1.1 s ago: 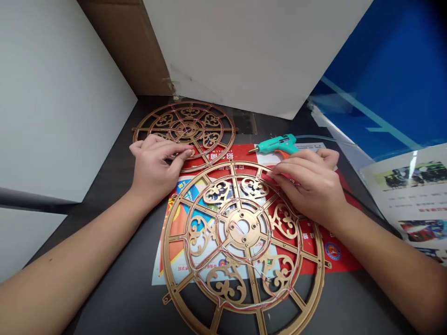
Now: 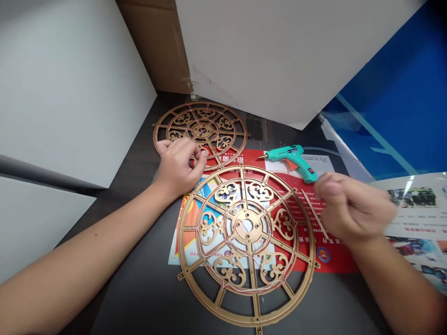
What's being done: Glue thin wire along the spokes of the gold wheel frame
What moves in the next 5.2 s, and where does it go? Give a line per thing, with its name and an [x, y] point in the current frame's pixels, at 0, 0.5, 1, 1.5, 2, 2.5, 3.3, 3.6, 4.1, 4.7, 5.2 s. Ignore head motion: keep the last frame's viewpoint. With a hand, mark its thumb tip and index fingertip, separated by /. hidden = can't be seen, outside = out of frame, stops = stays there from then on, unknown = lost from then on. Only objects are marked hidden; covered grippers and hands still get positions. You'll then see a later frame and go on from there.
thin red and white wire: [249, 251] [249, 251] [249, 251] [249, 251] [249, 251] [249, 251] [249, 251] [257, 254] [258, 254] [257, 252] [261, 254]
left hand: [202, 152]/[194, 162] [202, 151]/[194, 161] [202, 152]/[194, 161] [203, 151]/[195, 160] [203, 151]/[193, 159] [203, 152]/[193, 160] [211, 155]/[199, 164] [239, 236]/[245, 238] [240, 260]/[250, 257] [244, 252]/[251, 255] [245, 253]/[253, 253]
right hand: [303, 189]/[310, 203] [307, 176]/[311, 194] [284, 183]/[284, 190] [282, 184]/[282, 190] [283, 185]/[288, 200] [285, 185]/[303, 203] [273, 281]/[275, 264] [272, 276]/[274, 272] [276, 269]/[274, 273] [274, 258]/[269, 257] [281, 265]/[271, 248]

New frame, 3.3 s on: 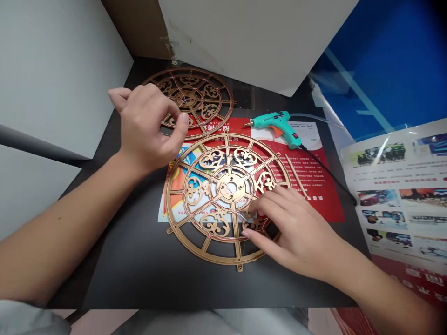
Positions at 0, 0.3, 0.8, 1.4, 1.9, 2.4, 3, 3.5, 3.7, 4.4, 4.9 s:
thin red and white wire: [234, 209] [237, 212] [238, 211] [237, 209] [239, 209] [240, 211] [240, 210] [240, 207] [242, 202] [257, 200] [252, 213]
left hand: [185, 117]/[173, 126] [215, 192]/[221, 193] [218, 213]/[229, 212] [222, 207]/[230, 210] [223, 208]/[231, 209] [222, 209]/[228, 211] [223, 214]/[227, 214] [223, 213]/[228, 212] [229, 208]/[235, 207] [256, 200]/[262, 205] [272, 219]/[257, 217]
right hand: [247, 227]/[251, 216] [247, 225]/[250, 224] [251, 219]/[251, 224] [249, 211]/[246, 212] [253, 213]/[244, 198] [262, 218]/[256, 222] [264, 205]/[254, 212] [267, 191]/[253, 199] [259, 193]/[246, 199] [253, 198]/[247, 211] [247, 204]/[238, 218]

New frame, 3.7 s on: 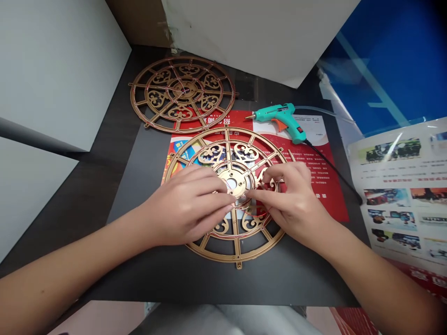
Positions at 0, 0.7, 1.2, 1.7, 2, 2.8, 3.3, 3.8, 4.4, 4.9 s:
thin red and white wire: [241, 199] [256, 198] [251, 211] [244, 225] [234, 207] [248, 197] [247, 198] [249, 202] [240, 180] [243, 188]
left hand: [227, 205]/[233, 204] [255, 198]/[261, 203] [271, 218]/[255, 215] [259, 220]/[239, 217] [260, 201]/[259, 204] [220, 227]/[238, 217] [239, 215]/[235, 220] [249, 206]/[243, 212] [247, 184]/[242, 173] [248, 183]/[249, 152]
right hand: [258, 190]/[245, 196] [252, 195]/[245, 209] [246, 201]/[236, 216] [241, 210]/[233, 222] [244, 201]/[233, 211] [256, 183]/[252, 193] [256, 182]/[251, 192] [280, 177]/[265, 167] [275, 173]/[265, 169] [251, 190]/[249, 193]

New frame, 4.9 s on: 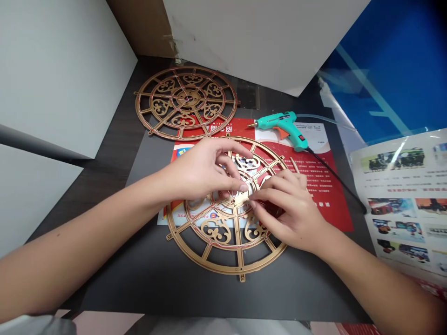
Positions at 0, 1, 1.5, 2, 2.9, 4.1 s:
thin red and white wire: [247, 196] [245, 208] [242, 207] [243, 205] [236, 215] [236, 216]
left hand: [252, 193]/[253, 160] [260, 201]/[259, 181] [260, 202]/[259, 183] [251, 187]/[258, 171] [219, 216]/[225, 218] [218, 220]/[229, 220]
right hand: [255, 199]/[253, 202] [245, 216]/[253, 224] [240, 221]/[234, 216] [242, 214]/[239, 217] [248, 213]/[245, 217] [250, 212]/[243, 222]

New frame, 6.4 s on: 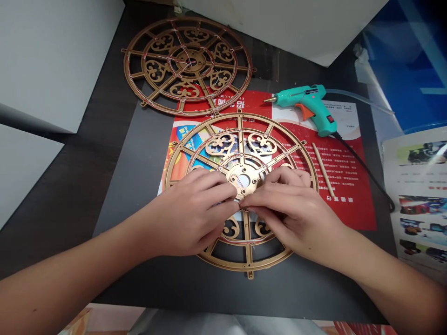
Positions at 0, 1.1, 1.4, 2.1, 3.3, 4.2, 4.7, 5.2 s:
right hand: [254, 203]/[241, 210] [248, 203]/[247, 204] [248, 202]/[249, 201] [268, 195]/[251, 195] [259, 205]/[251, 210] [248, 202]/[251, 201] [249, 203]/[262, 210] [250, 204]/[258, 211]

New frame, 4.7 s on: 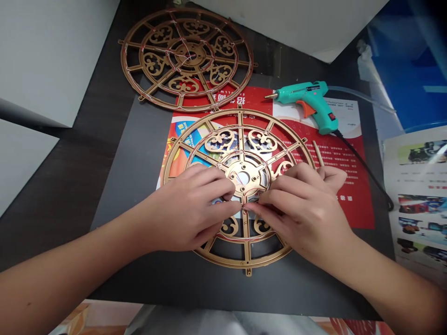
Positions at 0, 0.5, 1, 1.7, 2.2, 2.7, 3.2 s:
right hand: [248, 200]/[260, 208] [249, 201]/[256, 209] [250, 201]/[259, 210] [249, 202]/[246, 199] [248, 211]/[250, 215] [250, 221]/[248, 220] [248, 221]/[253, 222]

